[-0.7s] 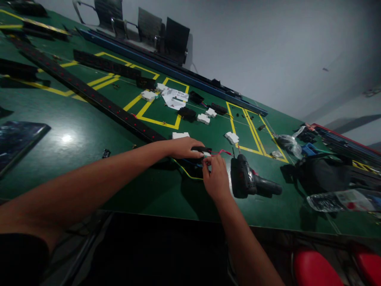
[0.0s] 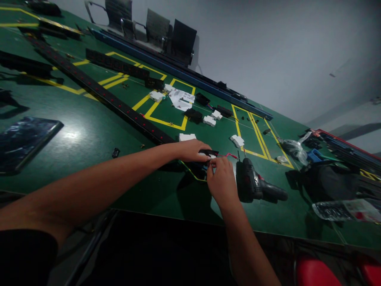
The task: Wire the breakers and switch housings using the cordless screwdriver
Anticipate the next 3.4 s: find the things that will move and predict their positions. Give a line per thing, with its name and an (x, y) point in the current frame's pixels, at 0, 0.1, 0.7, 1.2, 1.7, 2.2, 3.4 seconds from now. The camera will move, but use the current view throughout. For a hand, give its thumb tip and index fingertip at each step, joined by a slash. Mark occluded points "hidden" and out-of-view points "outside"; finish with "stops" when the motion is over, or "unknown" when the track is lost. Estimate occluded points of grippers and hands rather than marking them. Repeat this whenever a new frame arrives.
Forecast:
black cordless screwdriver: (256, 184) (256, 184) (256, 184) (256, 184) (256, 184) (256, 184) (284, 206)
right hand: (212, 164)/(210, 165) (212, 164)/(212, 163) (212, 164)/(213, 159) (211, 164)/(212, 159) (210, 163)/(213, 159) (209, 163)/(212, 159) (270, 203)/(258, 197)

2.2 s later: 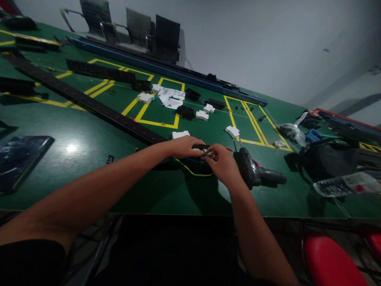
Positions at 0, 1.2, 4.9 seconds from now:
black cordless screwdriver: (255, 171) (281, 189) (234, 216)
right hand: (203, 156)/(206, 153) (265, 187)/(253, 183) (233, 210)/(230, 205)

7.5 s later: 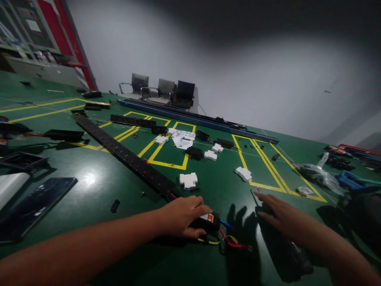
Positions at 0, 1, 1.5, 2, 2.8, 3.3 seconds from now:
black switch housing: (195, 153) (212, 151) (247, 209) (260, 238) (262, 241) (251, 235)
left hand: (202, 236)/(212, 213) (202, 231)/(210, 213) (204, 236)/(206, 219) (217, 247)/(214, 229) (224, 228)/(222, 222) (226, 219)/(223, 216)
right hand: (262, 212)/(256, 193) (222, 142)/(215, 147) (260, 210)/(254, 203) (276, 234)/(271, 232) (267, 254)/(271, 230) (255, 248)/(258, 224)

